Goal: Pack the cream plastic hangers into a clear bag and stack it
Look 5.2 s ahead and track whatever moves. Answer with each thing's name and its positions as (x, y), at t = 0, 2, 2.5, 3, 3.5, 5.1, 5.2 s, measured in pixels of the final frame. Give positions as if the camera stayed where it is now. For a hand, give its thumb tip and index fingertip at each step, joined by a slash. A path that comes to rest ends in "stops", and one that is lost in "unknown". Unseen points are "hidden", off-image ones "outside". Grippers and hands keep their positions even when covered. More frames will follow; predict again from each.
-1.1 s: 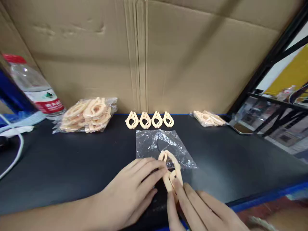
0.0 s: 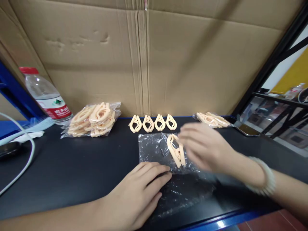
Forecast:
cream folding plastic hanger: (171, 123) hidden (149, 153) (150, 149) stops
cream folding plastic hanger: (160, 123) (160, 123) (160, 123) (160, 123) (160, 124) (196, 208) (179, 190)
clear plastic bag: (171, 168) (169, 170) (164, 159) (165, 167) (169, 169) (172, 169) (172, 170)
left hand: (157, 193)/(174, 178) (152, 196)/(170, 177) (146, 197)/(167, 172) (147, 196)/(165, 171) (156, 214)/(166, 178) (148, 193)/(171, 174) (147, 194)/(172, 174)

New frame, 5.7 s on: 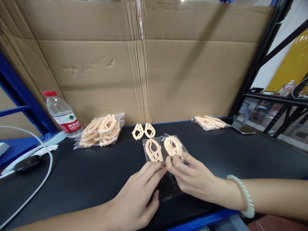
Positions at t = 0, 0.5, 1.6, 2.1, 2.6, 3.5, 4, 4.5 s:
cream folding plastic hanger: (150, 131) (150, 131) (156, 130) (181, 126) (170, 135) (152, 149) stops
left hand: (154, 191)/(173, 168) (156, 192)/(172, 179) (157, 192)/(168, 185) (157, 192)/(169, 180) (155, 189)/(169, 166) (153, 191)/(166, 163) (154, 193)/(167, 179) (153, 193)/(166, 180)
right hand: (175, 173)/(166, 164) (185, 176)/(186, 180) (162, 128)/(157, 127) (190, 125)/(185, 123) unknown

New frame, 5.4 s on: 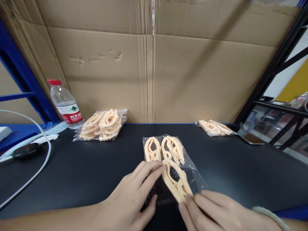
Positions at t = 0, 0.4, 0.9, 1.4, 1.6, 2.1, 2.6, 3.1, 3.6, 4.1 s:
cream folding plastic hanger: (153, 150) (153, 150) (153, 150) (153, 150) (153, 150) (153, 150) (153, 150) (153, 150) (151, 155) (152, 156)
cream folding plastic hanger: (158, 142) (167, 150) (168, 150) (168, 150) (168, 150) (168, 150) (168, 150) (168, 150) (170, 151) (156, 143)
clear plastic bag: (171, 166) (165, 159) (167, 166) (170, 167) (167, 156) (168, 156) (168, 154) (170, 152) (165, 157) (155, 149)
left hand: (151, 194)/(168, 169) (149, 194)/(168, 168) (146, 195)/(161, 180) (146, 190)/(151, 189) (143, 180)/(150, 184) (142, 168)/(139, 172) (153, 193)/(169, 162) (154, 170)/(162, 145) (180, 143)/(188, 140) (164, 134)/(161, 137)

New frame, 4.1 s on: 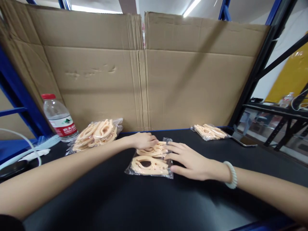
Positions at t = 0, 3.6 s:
clear plastic bag: (151, 159) (99, 126)
left hand: (160, 142)/(157, 145) (91, 124)/(89, 122)
right hand: (170, 169)/(165, 162) (108, 120)/(112, 119)

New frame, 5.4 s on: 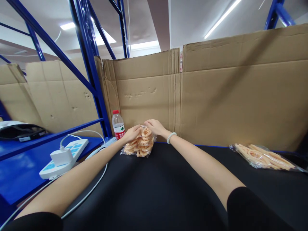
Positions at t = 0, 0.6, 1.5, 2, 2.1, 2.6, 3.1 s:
clear plastic bag: (141, 133) (146, 131) (150, 130) stops
clear bag packed with cream hangers: (264, 158) (259, 156) (208, 171) (181, 190) (181, 188) (189, 181) (193, 173)
left hand: (142, 128)/(141, 125) (141, 129)/(143, 122) (183, 173)/(184, 161) (176, 161)/(175, 154) (176, 161)/(175, 153) (180, 160)/(178, 159) (185, 172)/(184, 154)
right hand: (144, 125)/(144, 127) (239, 135)/(239, 142) (215, 166)/(207, 151) (193, 177)/(197, 178) (193, 170)/(195, 170) (195, 165)/(190, 168) unknown

